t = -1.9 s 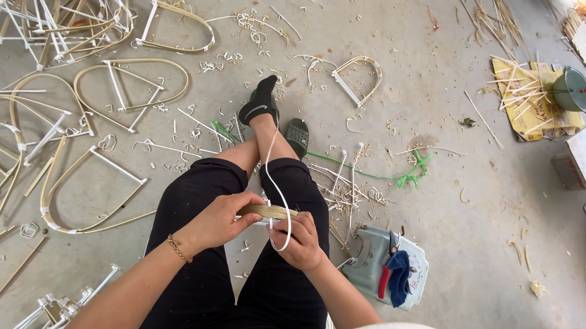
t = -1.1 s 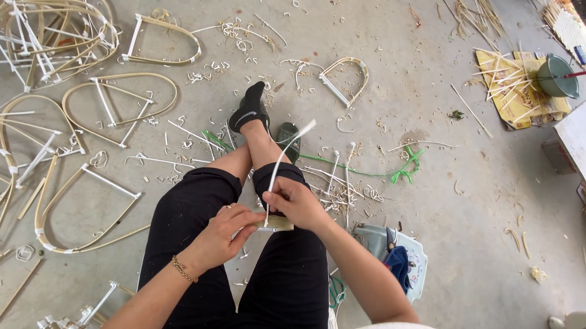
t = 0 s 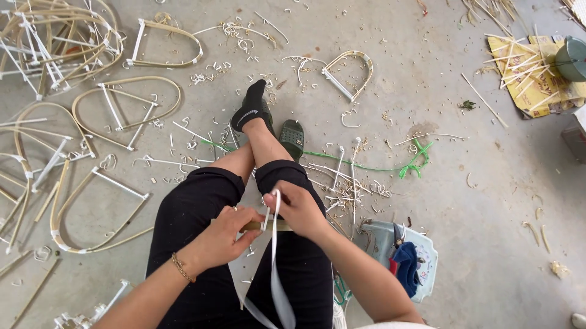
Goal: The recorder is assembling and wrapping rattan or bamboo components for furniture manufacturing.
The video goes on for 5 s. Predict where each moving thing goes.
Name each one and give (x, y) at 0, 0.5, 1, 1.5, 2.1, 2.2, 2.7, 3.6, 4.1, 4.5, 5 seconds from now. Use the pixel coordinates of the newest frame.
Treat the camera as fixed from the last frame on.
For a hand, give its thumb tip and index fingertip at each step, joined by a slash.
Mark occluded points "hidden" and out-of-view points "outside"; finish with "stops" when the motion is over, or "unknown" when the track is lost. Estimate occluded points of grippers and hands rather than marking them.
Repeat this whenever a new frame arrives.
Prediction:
white binding strip: (275, 260) (296, 167) (277, 198) (294, 171) (273, 269) (260, 238) (291, 150) (257, 213) (244, 241) (274, 223) (267, 155)
left hand: (259, 235)/(261, 225) (254, 230)/(257, 217) (255, 232)/(255, 222) (255, 235)/(258, 219) (258, 233)/(256, 223) (258, 236)/(258, 222) (256, 232)/(258, 218) (251, 238)/(262, 225) (254, 228)/(255, 220) (256, 236)/(258, 223) (250, 226)/(253, 211)
right hand: (267, 200)/(277, 206) (306, 163)/(309, 173) (264, 239)/(265, 235) (292, 163)/(290, 168) (267, 234)/(266, 232) (268, 211)/(268, 212) (298, 175)/(300, 177) (261, 194)/(263, 198) (266, 239)/(259, 240) (259, 214)/(257, 211) (272, 136)/(278, 139)

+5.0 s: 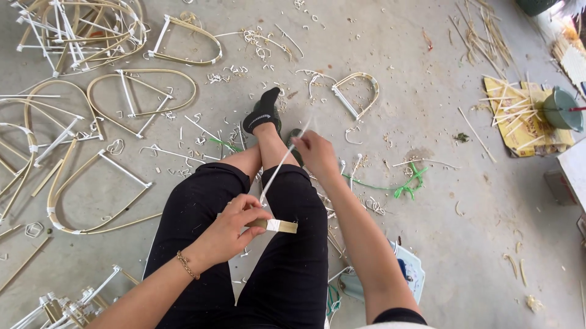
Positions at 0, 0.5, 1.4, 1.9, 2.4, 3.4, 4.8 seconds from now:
U-shaped rattan frame with white crossbars: (271, 225) (276, 217) (274, 223) (280, 220) (281, 215) (281, 214) (291, 214)
white binding strip: (282, 164) (263, 257) (262, 183) (307, 245) (340, 230) (320, 181) (285, 287)
left hand: (264, 231)/(268, 217) (268, 224)/(276, 215) (269, 228)/(272, 218) (277, 231)/(281, 218) (284, 223)/(284, 207) (296, 227)/(283, 206) (284, 211)/(286, 197)
right hand: (290, 147)/(294, 151) (269, 239)/(270, 236) (294, 225)/(294, 222) (307, 215)/(304, 211) (413, 159)/(412, 150) (291, 206)/(292, 199) (323, 234)/(328, 223)

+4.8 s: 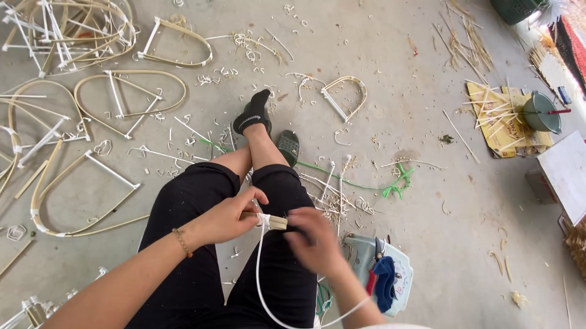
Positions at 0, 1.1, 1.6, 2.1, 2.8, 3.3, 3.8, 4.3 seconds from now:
U-shaped rattan frame with white crossbars: (267, 221) (299, 184) (273, 269) (272, 271) (273, 218) (231, 188) (296, 240) (306, 248)
white binding strip: (263, 297) (362, 264) (357, 284) (305, 321) (241, 163) (291, 190) (271, 211) (272, 223)
left hand: (259, 219)/(261, 204) (289, 209)/(295, 207) (272, 262)/(279, 241) (270, 263)/(282, 244) (233, 219)/(239, 219) (220, 218)/(231, 216) (243, 226)/(246, 223) (247, 228)/(250, 227)
right hand: (301, 240)/(305, 228) (327, 230)/(324, 223) (316, 252)/(306, 247) (296, 296)/(293, 288) (246, 226)/(229, 204) (345, 183)/(340, 180) (252, 237)/(256, 234) (250, 238)/(256, 241)

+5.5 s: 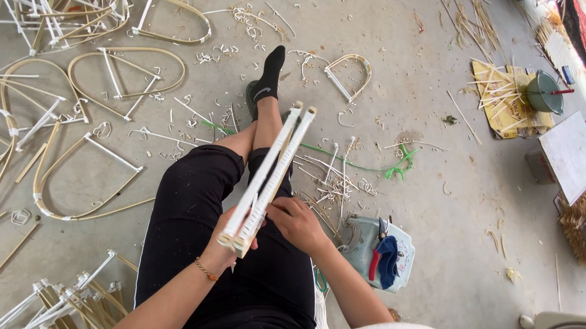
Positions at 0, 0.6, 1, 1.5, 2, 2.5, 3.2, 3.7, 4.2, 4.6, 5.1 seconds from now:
U-shaped rattan frame with white crossbars: (266, 183) (265, 186) (271, 191) (276, 201) (321, 244) (295, 200) (255, 209) (205, 224) (207, 244) (224, 203) (207, 186)
white binding strip: (266, 216) (267, 219) (276, 211) (306, 199) (266, 208) (260, 213) (281, 212) (286, 220) (280, 230) (278, 239) (294, 227)
green-handled scissors: (320, 279) (320, 279) (320, 279) (320, 279) (320, 279) (320, 279) (320, 279) (320, 279) (320, 279) (320, 263) (310, 259)
left hand: (252, 213)/(258, 214) (257, 216)/(263, 216) (255, 213)/(265, 212) (262, 217)/(263, 219) (265, 211)/(264, 210) (262, 211)/(263, 212) (257, 219)/(262, 215) (251, 230)/(248, 224) (249, 261)/(258, 264) (244, 238)/(253, 239) (253, 210)/(271, 221)
right hand: (276, 219)/(269, 210) (284, 211)/(285, 206) (281, 209)/(283, 207) (343, 194)/(343, 182) (273, 203)/(274, 200) (266, 220)/(267, 213) (288, 209)/(292, 206) (320, 221)/(324, 226) (273, 263)/(283, 267) (316, 263)/(320, 252) (313, 270)/(315, 255)

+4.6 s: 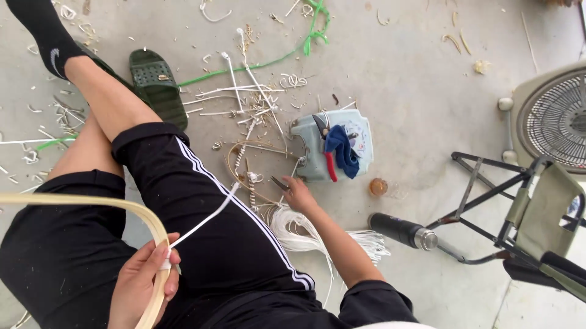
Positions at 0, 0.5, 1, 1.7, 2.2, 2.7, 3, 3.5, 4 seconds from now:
U-shaped rattan frame with white crossbars: (101, 238) (31, 261) (77, 238) (95, 212) (71, 227) (70, 262) (68, 328) stops
white binding strip: (207, 218) (207, 205) (207, 217) hidden hidden hidden hidden hidden hidden
green-handled scissors: (285, 186) (274, 187) (247, 247) (277, 197) (284, 185) (284, 185) (284, 185) (279, 189) (275, 194)
white binding strip: hidden hidden hidden hidden hidden (270, 214) (186, 200) (31, 218) outside
left hand: (162, 247)/(178, 236) (140, 225)/(178, 215) (177, 225)/(194, 210) (146, 250)/(138, 230) outside unknown
right hand: (280, 190)/(279, 178) (281, 198)/(276, 183) (235, 269)/(227, 232) (272, 208)/(275, 189) (287, 208)/(284, 203) (268, 203)/(271, 203) (217, 208)/(213, 199) (230, 214)/(232, 226) (268, 194)/(270, 175)

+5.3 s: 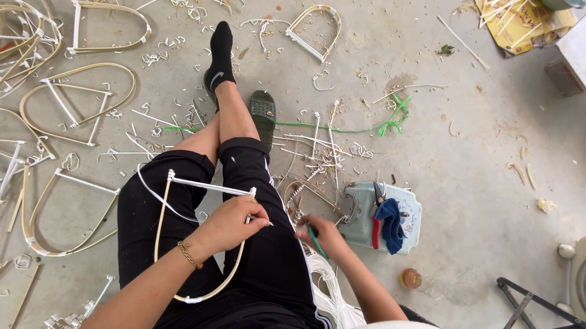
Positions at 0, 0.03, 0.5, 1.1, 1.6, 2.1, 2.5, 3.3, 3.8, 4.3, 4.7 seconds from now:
U-shaped rattan frame with white crossbars: (203, 236) (203, 236) (203, 236) (203, 236) (212, 200) (225, 248) (231, 252) (231, 247) (230, 252) (227, 244) (234, 247)
white binding strip: (160, 199) (163, 196) (272, 186) (212, 167) (328, 162) (233, 159) (218, 165) (235, 161) (214, 166) (229, 153) (244, 201)
left hand: (267, 223)/(265, 222) (268, 224)/(267, 222) (229, 178)/(230, 169) outside (231, 252)/(231, 250) (217, 239)/(214, 254) (215, 250)/(208, 270) (219, 254)/(225, 245) (229, 247)/(216, 268) (228, 248)/(226, 231) (221, 239)/(222, 249)
right hand: (295, 242)/(300, 229) (300, 238)/(306, 223) (312, 202)/(304, 199) (404, 183)/(402, 192) (315, 178)/(309, 176) (250, 217)/(247, 220) (254, 220)/(251, 223) (269, 214)/(265, 217) (240, 227)/(241, 229) (251, 207)/(249, 206) (234, 269)/(239, 270)

